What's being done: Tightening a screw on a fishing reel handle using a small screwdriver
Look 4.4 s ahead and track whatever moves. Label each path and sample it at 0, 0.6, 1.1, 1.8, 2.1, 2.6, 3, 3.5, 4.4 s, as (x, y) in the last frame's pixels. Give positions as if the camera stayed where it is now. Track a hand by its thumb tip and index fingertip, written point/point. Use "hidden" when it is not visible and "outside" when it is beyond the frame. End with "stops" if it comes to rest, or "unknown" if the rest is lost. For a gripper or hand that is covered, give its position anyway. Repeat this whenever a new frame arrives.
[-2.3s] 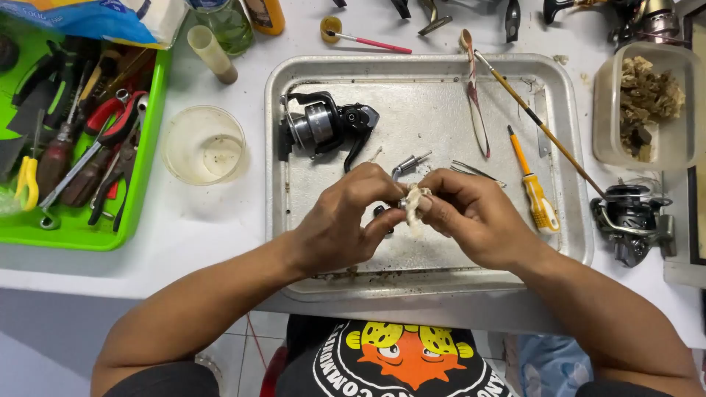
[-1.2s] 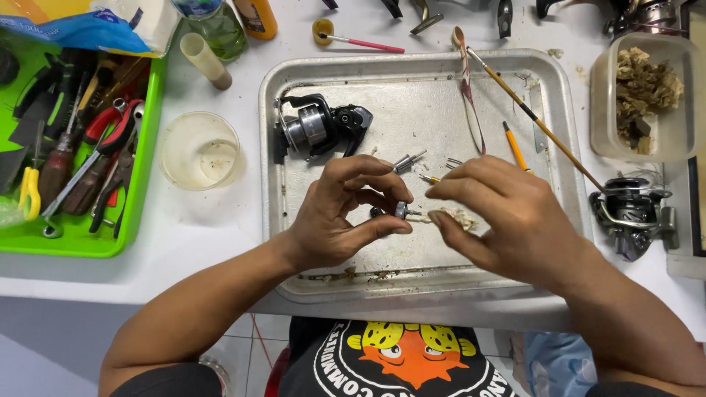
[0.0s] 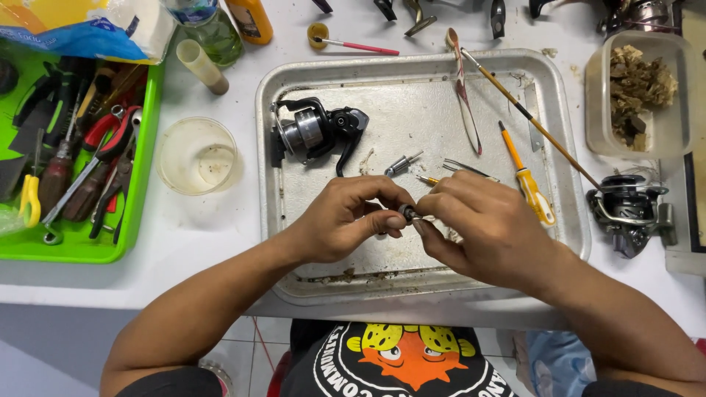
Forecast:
small round handle screw cap: (408, 213) (395, 215) (392, 214) (407, 221) (405, 211) (401, 203) stops
soiled twisted tissue: (449, 221) (449, 221) (445, 224) (428, 207) (409, 209) (379, 189) (375, 183) (391, 184) (402, 177)
left hand: (403, 219)/(414, 209) (387, 216)/(408, 212) (383, 215)/(406, 211) (401, 230)/(408, 217) (402, 222)/(410, 210) (401, 216)/(400, 202) (400, 218)/(392, 203) (401, 221)/(400, 206) (403, 215)/(399, 196)
right hand: (415, 220)/(420, 209) (464, 233)/(451, 217) (462, 237)/(453, 215) (444, 222)/(450, 207) (413, 228)/(416, 205) (414, 216)/(410, 203) (409, 217)/(406, 198) (405, 213)/(414, 208) (411, 201)/(406, 197)

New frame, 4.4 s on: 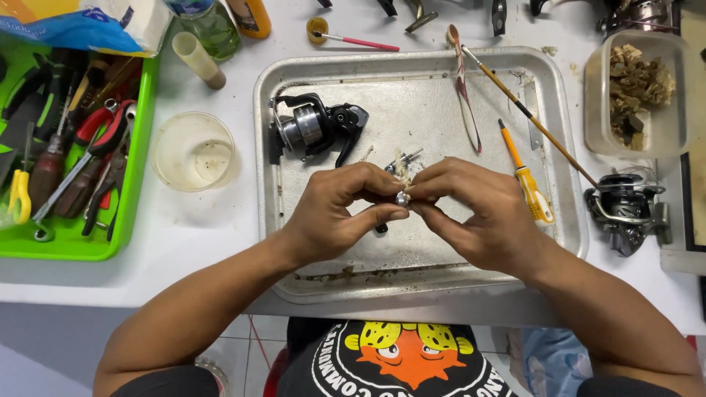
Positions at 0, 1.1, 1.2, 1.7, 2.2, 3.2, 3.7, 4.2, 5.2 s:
small round handle screw cap: (403, 198) (403, 212) (405, 214) (395, 191) (394, 193) (391, 197) (380, 174) (387, 189) (391, 202)
soiled twisted tissue: (404, 174) (413, 230) (414, 231) (418, 196) (435, 208) (416, 264) stops
small black and orange screwdriver: (446, 185) (446, 185) (446, 185) (446, 185) (446, 185) (446, 185) (446, 185) (462, 179) (449, 211)
left hand: (403, 213)/(399, 194) (405, 218)/(402, 211) (403, 223)/(402, 219) (396, 204)/(392, 181) (387, 205)/(399, 181) (385, 211)/(394, 188) (372, 184)/(374, 159) (380, 201)/(389, 174) (379, 197)/(392, 191)
right hand: (412, 198)/(407, 195) (403, 218)/(414, 221) (406, 216)/(414, 217) (426, 196)/(420, 181) (440, 214)/(434, 205) (442, 197)/(455, 184) (461, 179)/(466, 175) (457, 190)/(455, 176) (441, 217)/(431, 187)

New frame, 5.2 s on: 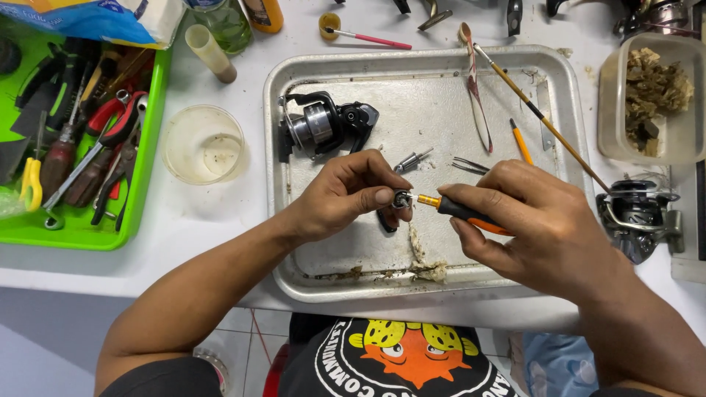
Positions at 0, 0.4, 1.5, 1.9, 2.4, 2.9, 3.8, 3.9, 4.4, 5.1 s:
small round handle screw cap: (403, 201) (401, 207) (408, 197) (404, 196) (406, 204) (404, 204) (403, 211) stops
small black and orange screwdriver: (463, 212) (460, 214) (464, 211) (464, 211) (463, 216) (461, 218) (453, 219) (453, 220) (460, 221) (456, 226)
left hand: (390, 196)/(403, 189) (393, 199)/(409, 196) (399, 201)/(427, 182) (394, 202)/(409, 183) (396, 203)/(417, 194) (396, 204)/(409, 193) (397, 204)/(412, 201) (399, 205)/(413, 205) (398, 207)/(413, 204) (401, 210)/(415, 210)
right hand: (453, 217)/(444, 187) (452, 218)/(443, 191) (457, 213)/(450, 190) (459, 211)/(450, 187) (459, 218)/(446, 194) (457, 214)/(447, 194) (454, 219)/(445, 199) (456, 215)/(445, 198) (463, 214)/(453, 198) (457, 225)/(447, 206)

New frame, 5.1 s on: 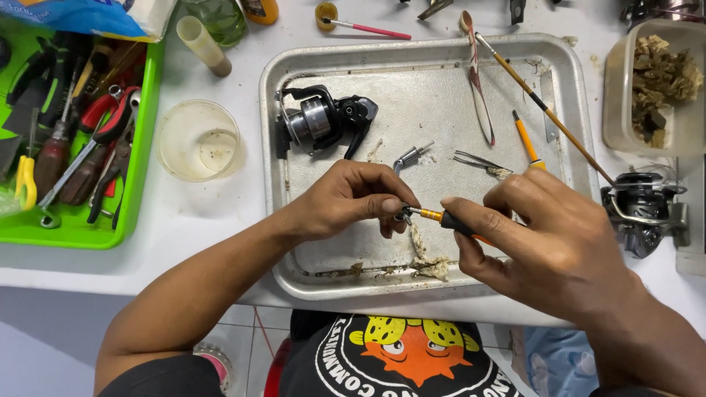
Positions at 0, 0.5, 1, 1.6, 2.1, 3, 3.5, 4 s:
small black and orange screwdriver: (457, 223) (462, 227) (472, 220) (461, 218) (461, 219) (463, 221) (445, 224) (448, 227)
right hand: (457, 222)/(447, 202) (462, 222)/(449, 207) (471, 218)/(460, 199) (461, 215)/(450, 198) (463, 214)/(452, 199) (463, 218)/(452, 200) (449, 221)/(442, 208) (455, 225)/(447, 217)

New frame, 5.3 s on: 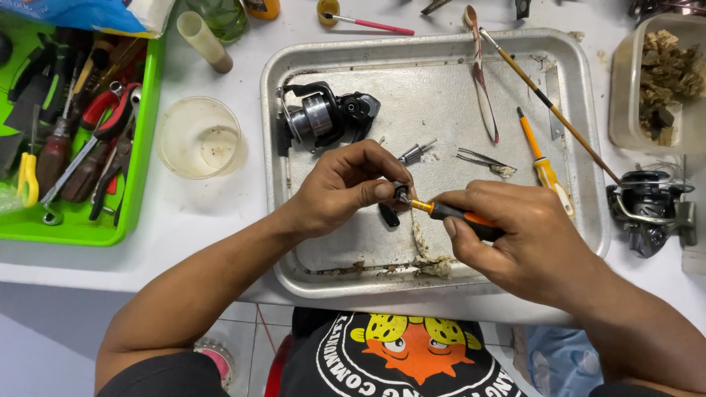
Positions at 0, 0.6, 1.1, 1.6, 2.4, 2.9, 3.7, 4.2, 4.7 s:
small round handle screw cap: (400, 192) (397, 186) (398, 191) (395, 188) (392, 184) (393, 177) (393, 168) (389, 155) hidden
small black and orange screwdriver: hidden hidden hidden hidden hidden (457, 214) hidden (521, 191) (474, 200)
left hand: (391, 190)/(403, 179) (383, 188)/(393, 173) (387, 194)/(389, 176) (387, 198)/(381, 176) (386, 197)/(373, 177) (389, 190)/(374, 173) (386, 179)/(378, 160) (381, 165)/(387, 143) (361, 253)/(367, 245)
right hand: (448, 220)/(435, 206) (447, 220)/(433, 201) (445, 224)/(431, 208) (443, 221)/(426, 210) (441, 220)/(418, 210) (432, 226)/(412, 215) (433, 224)/(421, 210) (491, 187)/(492, 160) (472, 190)/(477, 176)

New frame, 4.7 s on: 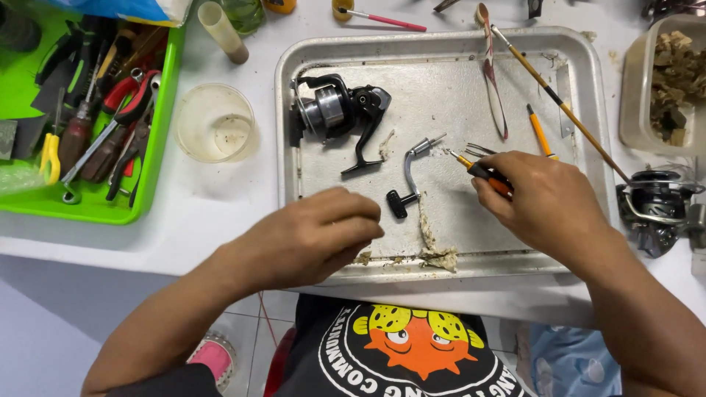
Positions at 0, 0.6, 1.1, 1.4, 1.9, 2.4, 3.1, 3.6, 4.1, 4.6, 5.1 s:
small round handle screw cap: hidden hidden (376, 220) (398, 203) (432, 176) (425, 176) (439, 200) (438, 196) (437, 198) (440, 202) (440, 203)
soiled twisted tissue: (436, 253) (436, 253) (436, 253) (436, 253) (436, 253) (434, 244) (458, 190) (464, 192) (460, 240) stops
small black and orange screwdriver: (484, 174) (481, 175) (479, 189) (491, 165) stops
left hand: (370, 239)/(375, 231) (328, 234)/(343, 228) (369, 230)/(375, 209) (439, 265)/(447, 249) (426, 177)/(435, 162) (417, 178)/(423, 161) (435, 211)/(439, 189) (431, 200)/(430, 185) (432, 203)/(444, 168) (438, 210)/(449, 174) (437, 208)/(450, 178)
right hand: (480, 185)/(486, 171) (472, 188)/(478, 171) (466, 198)/(479, 179) (469, 193)/(483, 174) (449, 218)/(452, 207) (443, 257)/(445, 249) (464, 210)/(473, 198) (457, 202)/(454, 199) (457, 205)/(464, 197) (452, 200)/(450, 204) (453, 204)/(455, 207)

